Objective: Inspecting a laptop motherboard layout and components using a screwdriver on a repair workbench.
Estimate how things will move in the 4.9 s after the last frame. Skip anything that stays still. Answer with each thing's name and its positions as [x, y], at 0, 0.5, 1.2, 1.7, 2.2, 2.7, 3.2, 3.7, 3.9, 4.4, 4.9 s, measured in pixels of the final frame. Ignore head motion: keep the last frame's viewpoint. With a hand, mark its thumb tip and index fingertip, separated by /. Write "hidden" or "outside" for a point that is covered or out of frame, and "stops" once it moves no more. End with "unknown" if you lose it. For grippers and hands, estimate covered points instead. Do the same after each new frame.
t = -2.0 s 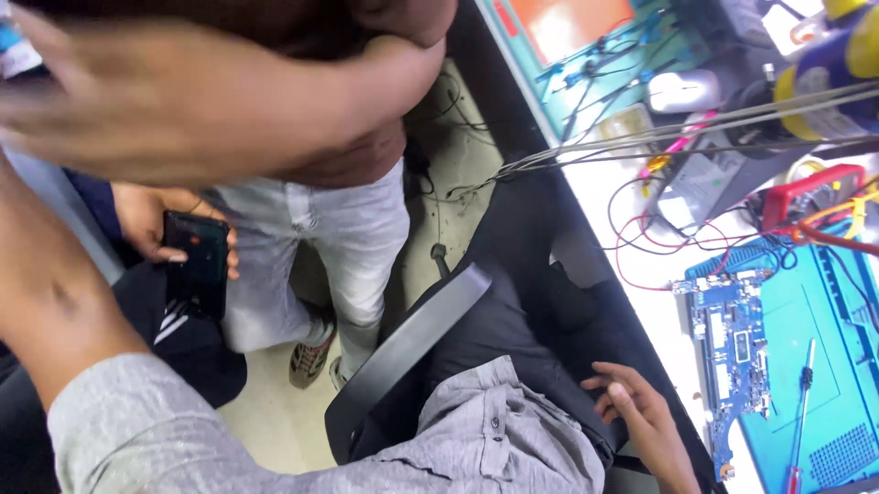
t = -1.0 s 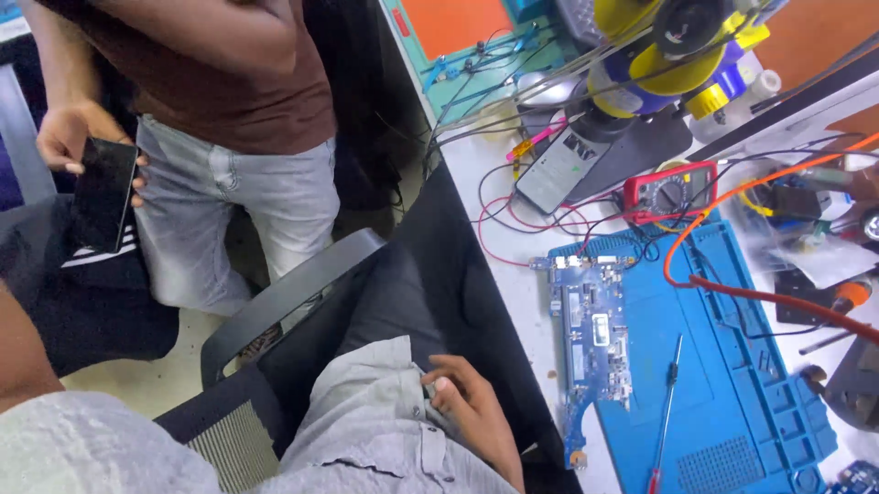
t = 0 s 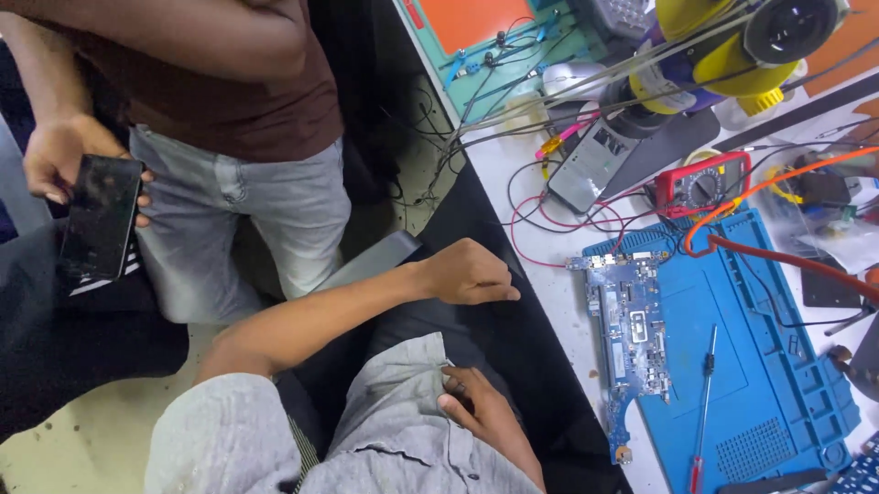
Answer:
left hand: [516, 295]/[482, 289] [524, 258]/[504, 268] [525, 258]/[516, 255] [523, 263]/[510, 262] [521, 269]/[508, 264] [531, 264]/[520, 265] [469, 246]/[468, 113] [495, 343]/[481, 173] [485, 337]/[479, 172] [538, 363]/[475, 338] [550, 364]/[482, 347]
right hand: [443, 395]/[442, 371] [459, 416]/[456, 382] [487, 411]/[486, 383] [476, 416]/[477, 386] [472, 418]/[475, 389] stops

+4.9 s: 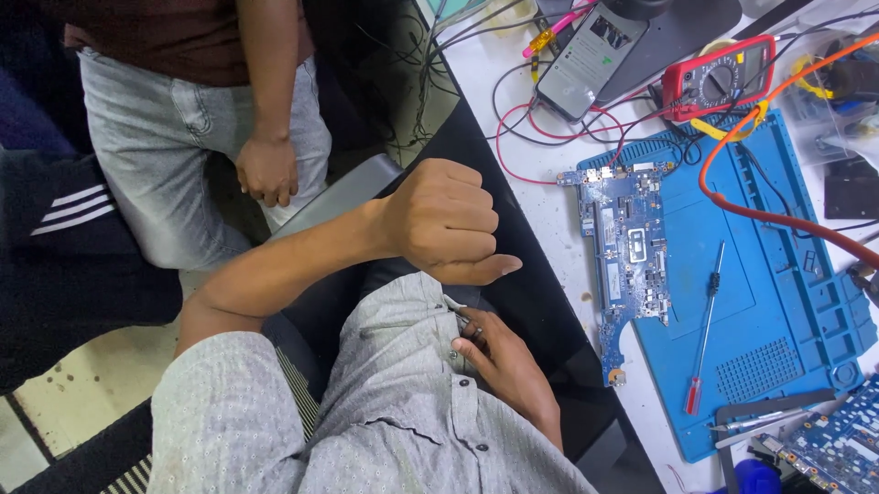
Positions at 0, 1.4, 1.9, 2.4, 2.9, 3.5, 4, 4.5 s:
blue laptop motherboard: [626, 250] [626, 250] [626, 250] [634, 245] [644, 253] [660, 254] stops
left hand: [523, 259]/[450, 247] [526, 181]/[492, 196] [551, 227]/[567, 203] [582, 192]/[595, 167] [571, 203]/[582, 193] [378, 228]/[402, 209] [379, 265]/[388, 243] [419, 235]/[413, 226]
right hand: [456, 339]/[457, 314] [470, 324]/[479, 299] [586, 319]/[607, 307] [624, 344]/[651, 328] [657, 354]/[683, 337] [679, 411]/[661, 420] [561, 461]/[606, 470] [582, 457]/[626, 464]

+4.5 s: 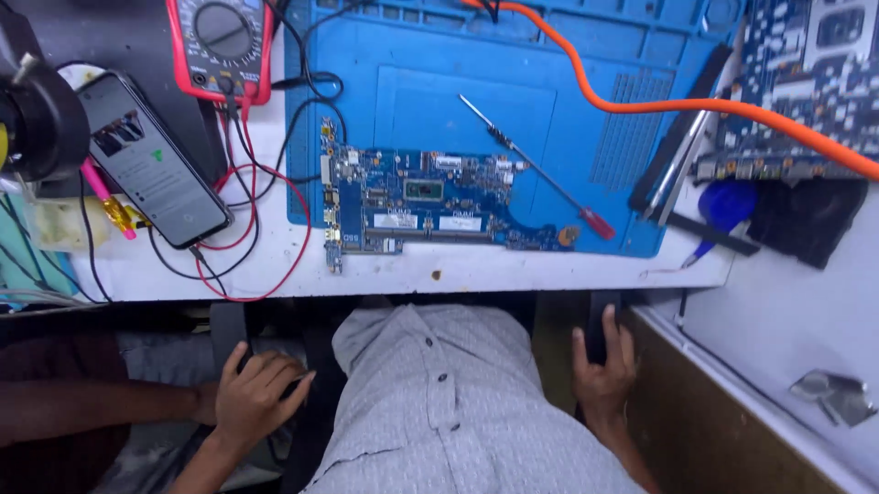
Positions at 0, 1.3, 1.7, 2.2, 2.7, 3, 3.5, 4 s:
left hand: [310, 376]/[299, 377] [323, 375]/[313, 373] [322, 366]/[313, 370] [357, 282]/[334, 254] [356, 254]/[317, 214] [352, 252]/[329, 211] [362, 236]/[354, 215] [361, 233]/[359, 213]
right hand: [578, 333]/[607, 309] [585, 318]/[628, 301] [571, 329]/[606, 309] [500, 241]/[512, 206] [490, 257]/[509, 232] [493, 252]/[521, 228] [486, 258]/[519, 229] [489, 259]/[519, 232]

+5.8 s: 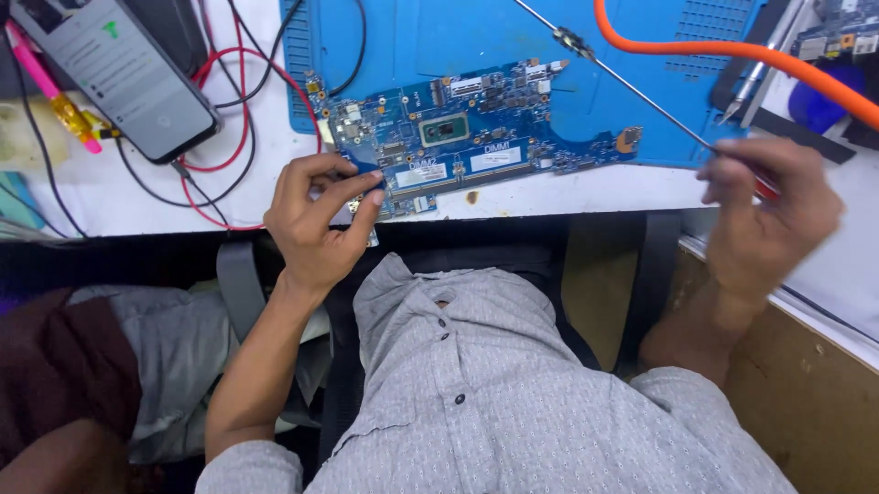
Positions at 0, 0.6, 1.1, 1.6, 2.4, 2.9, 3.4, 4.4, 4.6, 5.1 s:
long red-handled screwdriver: [646, 99] [619, 192] [511, 166] [499, 154] [505, 161] [506, 168] [509, 170] [493, 173] [489, 178] [478, 176]
left hand: [379, 185]/[378, 173] [380, 174]/[381, 171] [384, 165]/[383, 160] stops
right hand: [724, 150]/[732, 147] [811, 328]/[702, 262] [749, 301]/[658, 254] [718, 282]/[637, 251] [726, 285]/[650, 255] [725, 287]/[653, 259] [741, 306]/[649, 251] [705, 296]/[635, 260] [694, 288]/[632, 265] [672, 286]/[619, 266]

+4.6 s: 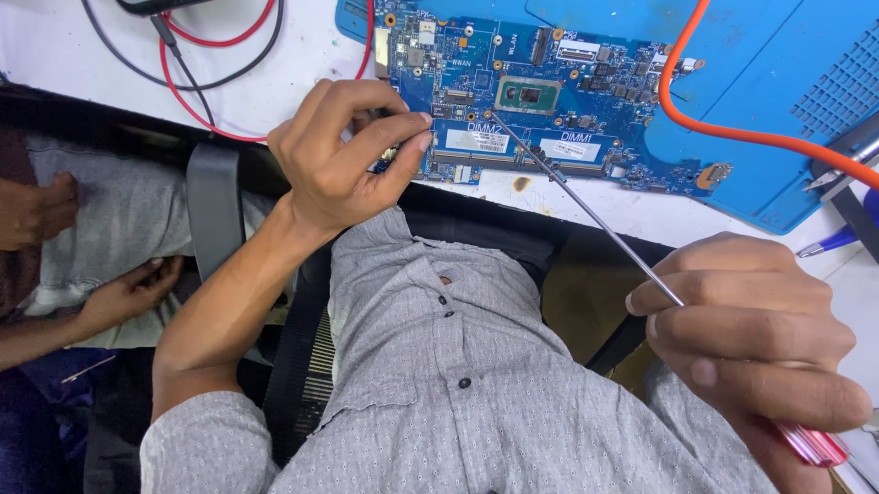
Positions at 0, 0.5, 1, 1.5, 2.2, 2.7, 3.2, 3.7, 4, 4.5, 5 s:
long red-handled screwdriver: [628, 251] [621, 248] [606, 249] [616, 251] [635, 218] [636, 218] [614, 192] [603, 192] [604, 193] [604, 194] [628, 208]
right hand: [804, 450]/[714, 374] [779, 440]/[699, 371] [794, 466]/[692, 367] [804, 474]/[709, 374] [807, 468]/[716, 341] [812, 468]/[718, 345] [773, 438]/[699, 328] [761, 428]/[687, 323] [765, 433]/[683, 325] [761, 433]/[682, 325] [793, 463]/[711, 343]

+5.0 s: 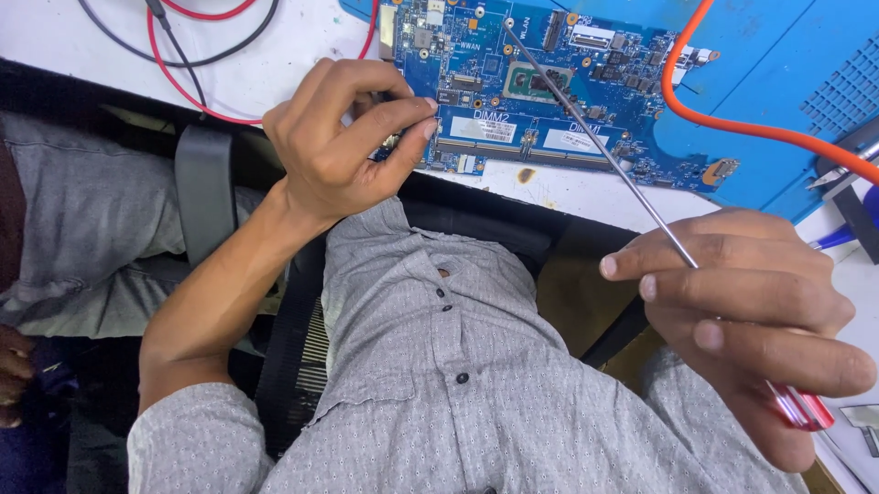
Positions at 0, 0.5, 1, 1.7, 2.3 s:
blue laptop motherboard: [537, 99] [537, 99] [534, 100] [528, 107] [515, 122]
long red-handled screwdriver: [643, 202] [642, 203] [638, 201] [538, 224] [533, 232]
left hand: [433, 111]/[429, 104] [433, 110]/[428, 105] [431, 112]/[427, 104] [428, 113]/[423, 109] [417, 115]/[414, 123]
right hand: [809, 465]/[727, 342] [801, 463]/[720, 339] [791, 468]/[715, 340] [675, 435]/[596, 350] [664, 436]/[588, 343]

